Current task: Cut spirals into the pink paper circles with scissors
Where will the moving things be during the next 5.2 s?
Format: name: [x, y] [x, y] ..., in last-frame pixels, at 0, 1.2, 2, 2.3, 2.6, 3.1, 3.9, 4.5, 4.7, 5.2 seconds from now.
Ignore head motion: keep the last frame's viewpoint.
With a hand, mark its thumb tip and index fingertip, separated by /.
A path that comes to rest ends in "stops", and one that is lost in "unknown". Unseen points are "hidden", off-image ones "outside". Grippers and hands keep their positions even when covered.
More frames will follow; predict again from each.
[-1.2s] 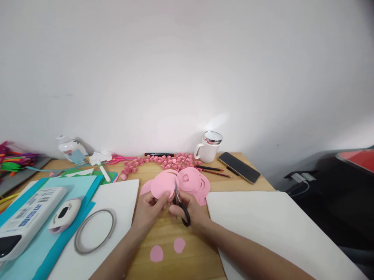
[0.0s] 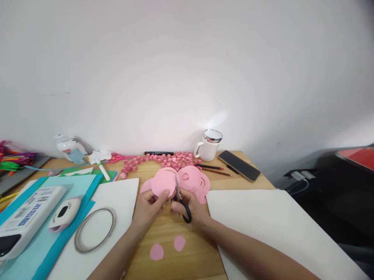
left hand: [170, 192]/[163, 208] [170, 193]/[161, 208] [168, 191]/[160, 205] [167, 189]/[160, 202] [169, 192]/[162, 204] [168, 190]/[160, 203] [169, 192]/[162, 204] [171, 193]/[164, 203] [170, 192]/[163, 202] [166, 187]/[164, 197]
right hand: [170, 205]/[170, 202] [168, 219]/[172, 205] [167, 209]/[172, 206] [167, 210]/[171, 207] [168, 215]/[175, 201] [167, 208]/[170, 202] [167, 216]/[172, 205] [168, 214]/[173, 202] [168, 210]/[172, 201] [169, 208]/[173, 204]

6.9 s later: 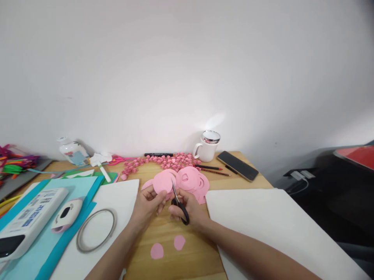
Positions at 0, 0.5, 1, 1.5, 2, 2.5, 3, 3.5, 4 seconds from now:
left hand: [168, 191]/[164, 199] [166, 189]/[163, 198] [171, 194]/[166, 201] [169, 191]/[165, 197] [165, 189]/[157, 200] [169, 190]/[166, 205] [172, 194]/[166, 211] [168, 192]/[164, 206] [163, 189]/[161, 203]
right hand: [167, 210]/[171, 203] [167, 211]/[171, 205] [167, 220]/[172, 202] [167, 213]/[171, 203] [167, 211]/[174, 206] [166, 215]/[173, 207] [167, 218]/[174, 204] [167, 213]/[171, 204] [168, 210]/[173, 207]

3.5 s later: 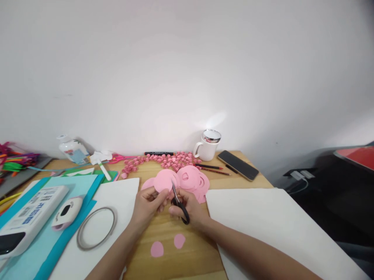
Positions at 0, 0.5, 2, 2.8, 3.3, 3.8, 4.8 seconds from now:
left hand: [168, 191]/[164, 205] [164, 187]/[161, 202] [169, 192]/[164, 208] [167, 192]/[167, 205] [170, 193]/[164, 213] [169, 193]/[164, 210] [165, 190]/[163, 208]
right hand: [167, 211]/[171, 203] [168, 209]/[173, 205] [168, 212]/[170, 204] [167, 211]/[172, 206] [167, 223]/[171, 205] [168, 219]/[172, 204] [166, 218]/[170, 207]

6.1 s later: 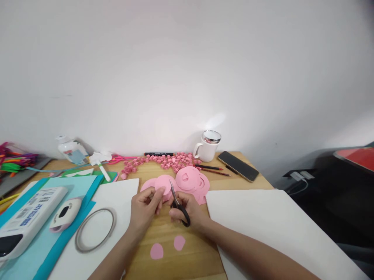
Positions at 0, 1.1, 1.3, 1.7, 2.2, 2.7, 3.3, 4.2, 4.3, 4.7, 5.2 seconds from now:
left hand: [163, 189]/[158, 207] [168, 194]/[163, 209] [166, 192]/[159, 210] [161, 190]/[159, 206] [170, 194]/[164, 213] [167, 192]/[162, 210] [166, 192]/[162, 208] [164, 189]/[161, 204] [162, 189]/[161, 202] [167, 192]/[166, 201] [166, 191]/[164, 205]
right hand: [167, 214]/[171, 208] [168, 222]/[171, 207] [167, 221]/[171, 208] [166, 216]/[170, 210] [169, 224]/[170, 207] [168, 220]/[170, 207] [166, 218]/[171, 209] [167, 218]/[171, 208] [166, 218]/[171, 208] [167, 214]/[171, 207] [167, 226]/[169, 209]

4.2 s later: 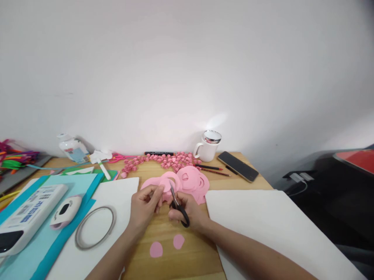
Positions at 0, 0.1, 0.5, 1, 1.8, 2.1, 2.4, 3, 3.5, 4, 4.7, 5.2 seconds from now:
black-handled scissors: [177, 205] [177, 206] [178, 204] [176, 208] [176, 207] [177, 207] [179, 202] [190, 192] [182, 198] [178, 216] [186, 197] [186, 194]
pink paper circle: [167, 184] [167, 185] [168, 182] [167, 186] [166, 189] [167, 189] [167, 191] [169, 196] [170, 193] [187, 184] [189, 180] [189, 180]
pink paper circle: [151, 183] [151, 183] [151, 183] [151, 183] [151, 183] [151, 183] [151, 183] [151, 183] [151, 183] [151, 183] [157, 191] [158, 191]
small pink paper oval: hidden hidden hidden hidden hidden hidden [166, 188] [192, 246] stops
left hand: [164, 188]/[161, 203] [162, 188]/[160, 201] [167, 191]/[166, 200] [166, 190]/[164, 204] [162, 189]/[163, 196] [165, 190]/[165, 201] [165, 190]/[164, 201] [168, 199]/[166, 189] [165, 198]/[165, 197] [171, 196]/[174, 185] [164, 199]/[163, 195] [163, 199]/[162, 191]
right hand: [166, 217]/[171, 207] [166, 217]/[171, 207] [167, 213]/[171, 206] [167, 225]/[169, 208] [167, 219]/[170, 209] [165, 219]/[169, 208] [166, 207]/[172, 206] [180, 190]/[185, 184] [175, 196]/[178, 188] [172, 215]/[171, 209] [176, 193]/[180, 189] [177, 191]/[180, 188]

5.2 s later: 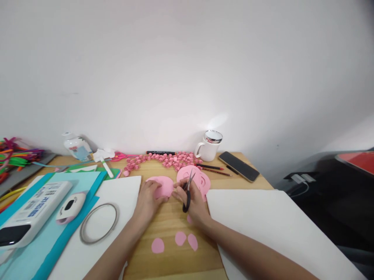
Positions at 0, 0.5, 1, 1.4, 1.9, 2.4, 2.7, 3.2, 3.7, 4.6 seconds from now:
black-handled scissors: [188, 191] [187, 191] [187, 192] [185, 192] [186, 193] [179, 208] [181, 206] [180, 204] [182, 203] [181, 201]
pink paper circle: [160, 187] [160, 187] [160, 186] [163, 183] [171, 182] [161, 179] [163, 180] [162, 180] [164, 180] [165, 175]
left hand: [164, 197]/[163, 189] [165, 197]/[163, 189] [165, 193]/[163, 191] [157, 185]/[158, 187] [172, 188]/[169, 200] [167, 187]/[166, 200] [171, 190]/[171, 201] [171, 190]/[170, 201] [173, 191]/[170, 204] [171, 187]/[167, 200]
right hand: [178, 188]/[181, 186] [176, 189]/[180, 186] [178, 189]/[178, 184] [176, 189]/[177, 184] [174, 193]/[178, 192] [165, 217]/[168, 203] [167, 213]/[173, 202] [169, 212]/[172, 203] [169, 212]/[173, 201] [170, 208]/[173, 202]

